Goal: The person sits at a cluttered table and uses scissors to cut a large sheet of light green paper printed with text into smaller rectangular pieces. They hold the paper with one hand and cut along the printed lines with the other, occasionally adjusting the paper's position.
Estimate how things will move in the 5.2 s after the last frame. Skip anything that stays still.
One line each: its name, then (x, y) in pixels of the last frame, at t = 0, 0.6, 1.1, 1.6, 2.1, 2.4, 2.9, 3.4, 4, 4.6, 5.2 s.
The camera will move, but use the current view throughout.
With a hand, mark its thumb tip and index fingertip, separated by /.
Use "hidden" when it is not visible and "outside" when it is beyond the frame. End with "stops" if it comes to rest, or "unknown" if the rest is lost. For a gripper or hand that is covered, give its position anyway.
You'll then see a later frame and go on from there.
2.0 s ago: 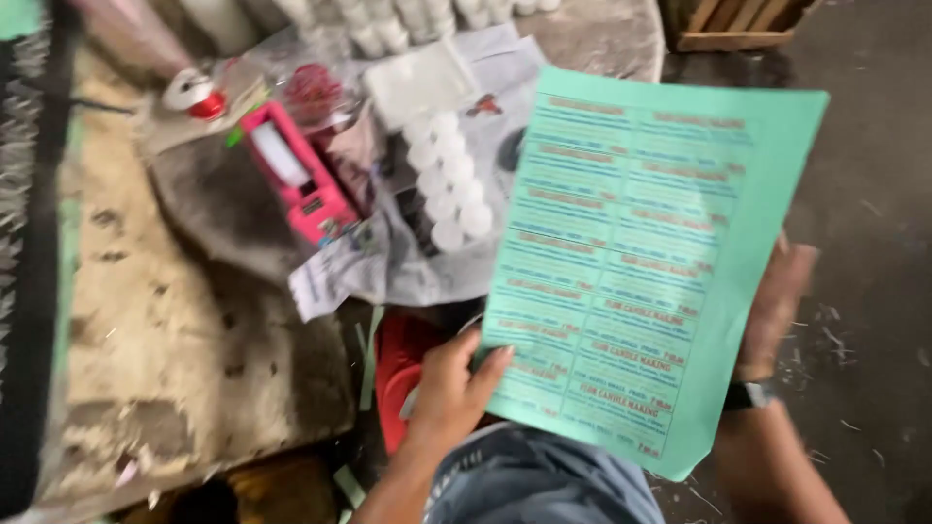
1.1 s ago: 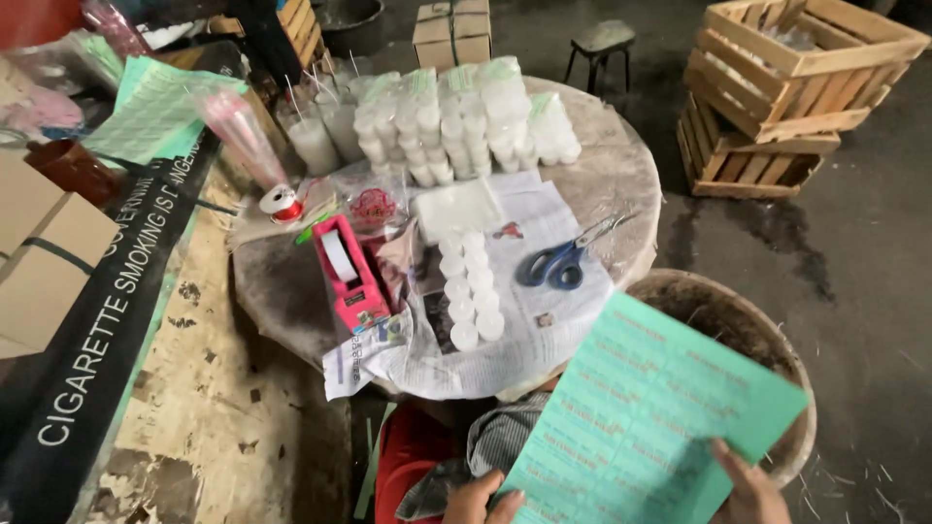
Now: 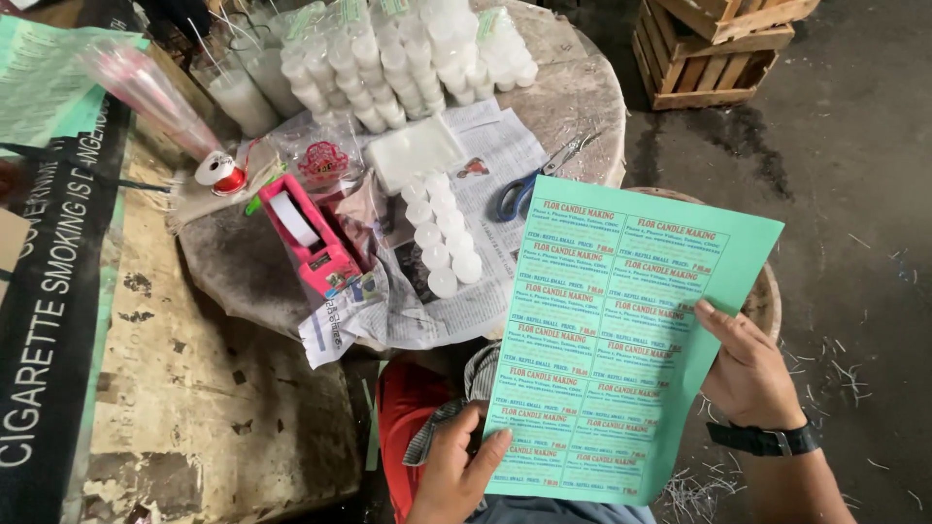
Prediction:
light green printed label sheet: (615, 342) (613, 356) (612, 361) (614, 361) (616, 365) (617, 364) (661, 343) (679, 281) (704, 263) (690, 224) (617, 228)
blue-handled scissors: (533, 180) (533, 180) (533, 180) (533, 180) (533, 180) (533, 180) (533, 180) (533, 180) (558, 155) (496, 206) (522, 385)
left hand: (503, 428)/(512, 414) (507, 431)/(517, 409) (502, 435)/(513, 417) (504, 432)/(514, 418) (506, 434)/(512, 414) (506, 432)/(513, 414) (518, 434)/(525, 417) (469, 321)/(470, 301) (536, 177)/(536, 170) (495, 222)/(519, 225) (538, 440)/(539, 398)
right hand: (690, 349)/(695, 307) (690, 346)/(687, 308) (705, 320)/(698, 282) (699, 364)/(705, 320) (700, 356)/(704, 318) (704, 364)/(707, 322) (760, 355)/(740, 298) (746, 299)/(742, 289) (780, 270)/(767, 270) (762, 243)/(750, 236) (670, 273)/(668, 295)

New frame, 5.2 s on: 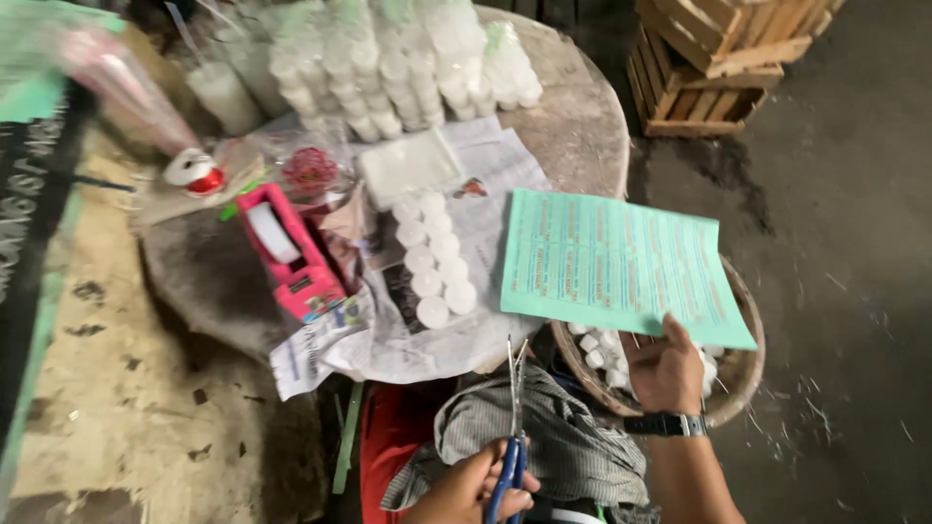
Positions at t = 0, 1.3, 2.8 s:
light green printed label sheet: (619, 265) (637, 251) (692, 349)
blue-handled scissors: (514, 437) (501, 438) (511, 226)
left hand: (529, 501)/(531, 450) (501, 441)/(522, 458) (553, 369)/(527, 319)
right hand: (671, 317)/(669, 342) (692, 310)/(678, 323) (715, 373)/(703, 359)

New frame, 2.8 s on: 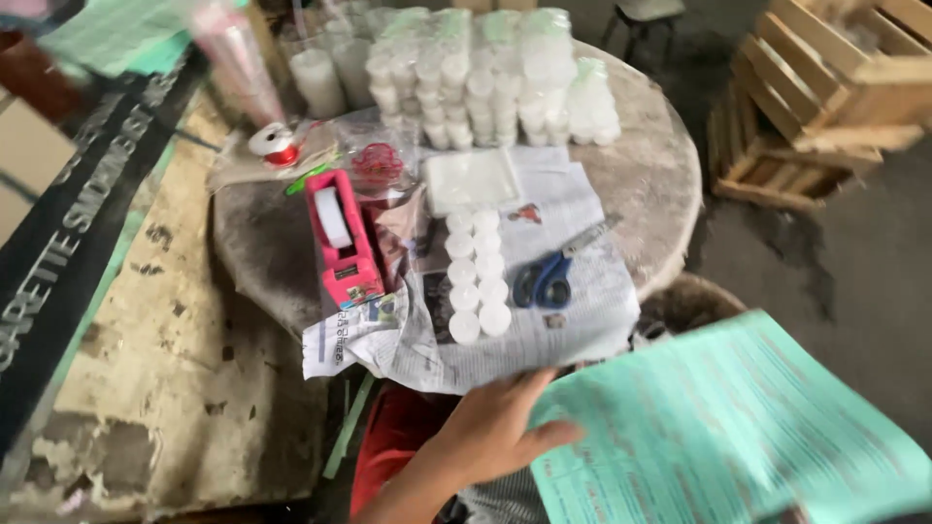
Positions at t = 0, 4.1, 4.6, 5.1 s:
light green printed label sheet: (728, 437) (874, 295) (633, 283) (621, 293)
blue-handled scissors: (561, 265) (483, 510) hidden hidden
left hand: (574, 421)/(556, 362) outside/(518, 496) unknown
right hand: (749, 469)/(737, 449) (852, 315)/(813, 337) (655, 301)/(648, 319) (620, 347)/(637, 345)

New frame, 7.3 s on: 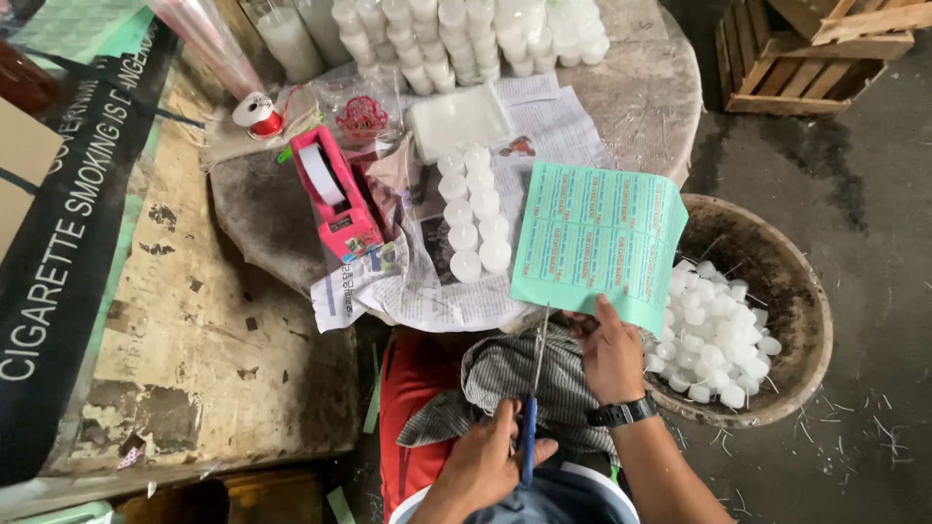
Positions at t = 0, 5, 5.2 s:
light green printed label sheet: (600, 243) (485, 178) (514, 183)
blue-handled scissors: (532, 396) (487, 245) (482, 270)
left hand: (555, 447)/(522, 426) (452, 322)/(475, 289) (462, 339)/(477, 294)
right hand: (600, 297)/(592, 328) (514, 197)/(508, 198) (528, 216)/(510, 222)

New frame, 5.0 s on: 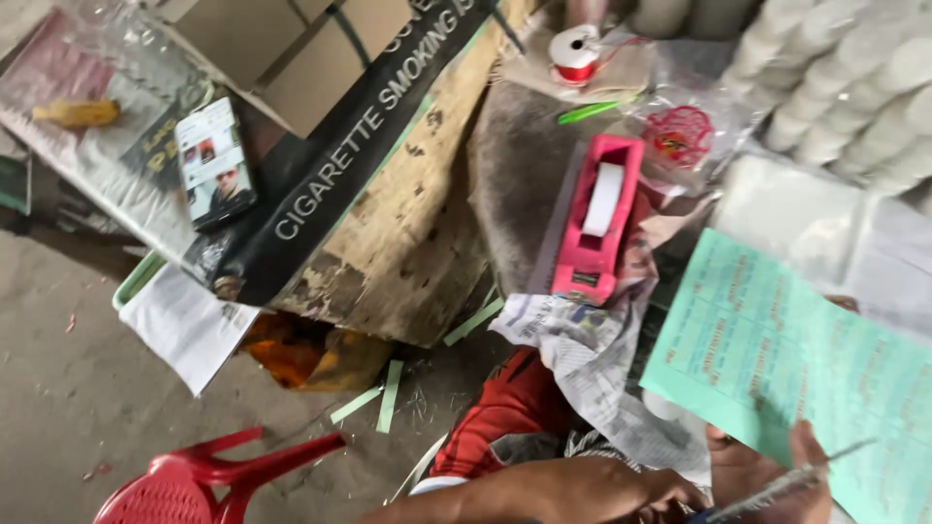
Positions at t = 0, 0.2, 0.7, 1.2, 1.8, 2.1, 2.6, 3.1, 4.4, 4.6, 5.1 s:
light green printed label sheet: (801, 371) (819, 380) (834, 396) (921, 453) (903, 458) (918, 462) (896, 473) outside outside outside (925, 291)
blue-handled scissors: (757, 498) (716, 484) (637, 461) (643, 484) (732, 495) (741, 501) (748, 504) (737, 515) (611, 411) (618, 472) outside
left hand: outside/(696, 501) outside/(685, 488) (586, 505)/(619, 468) (617, 520)/(623, 475) outside/(703, 475) outside/(711, 478) outside/(721, 481) outside/(715, 508) (615, 408)/(614, 466) (637, 454)/(647, 497) outside
right hand: (822, 433)/(806, 413) (803, 431)/(769, 406) (757, 458)/(812, 444) (860, 507)/(859, 498) (764, 510)/outside (772, 516)/outside outside (808, 505)/(892, 519) outside outside outside

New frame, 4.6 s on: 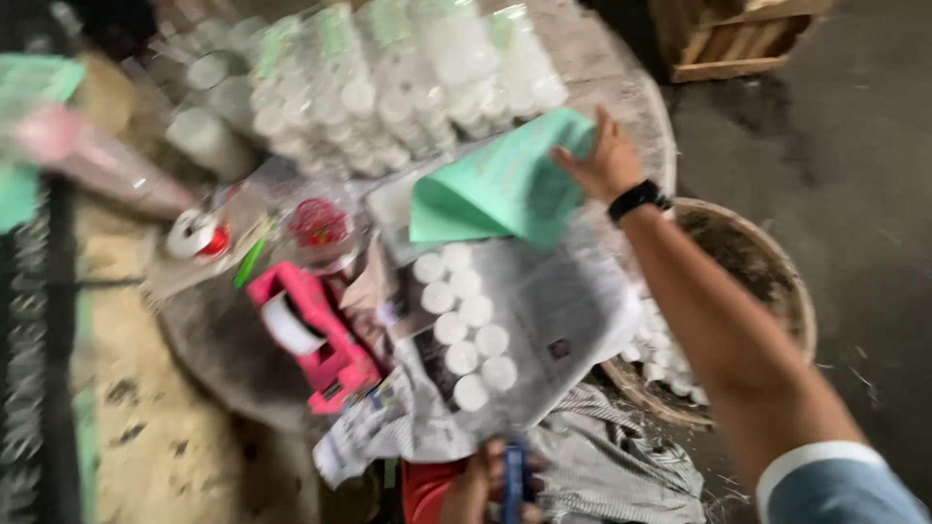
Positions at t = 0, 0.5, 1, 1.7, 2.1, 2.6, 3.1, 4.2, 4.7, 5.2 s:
light green printed label sheet: (507, 182) (510, 190) (526, 175) (614, 270) (596, 289) (594, 284) (596, 267) (592, 269) (585, 279) (582, 281)
blue-handled scissors: (513, 473) (558, 468) (549, 450) (552, 463) (532, 469) (534, 486) (535, 499) (550, 444) stops
left hand: (510, 446)/(543, 464) outside/(553, 475) (541, 450)/(569, 480) (565, 522)/(542, 476) outside/(527, 465) unknown
right hand: (558, 143)/(599, 102) (523, 160)/(570, 109) (586, 113)/(589, 91) (681, 312)/(673, 300) (680, 296)/(673, 270) (691, 302)/(684, 265) (663, 353)/(667, 324) (596, 378)/(590, 382) (583, 391)/(587, 406) (580, 396)/(575, 403)

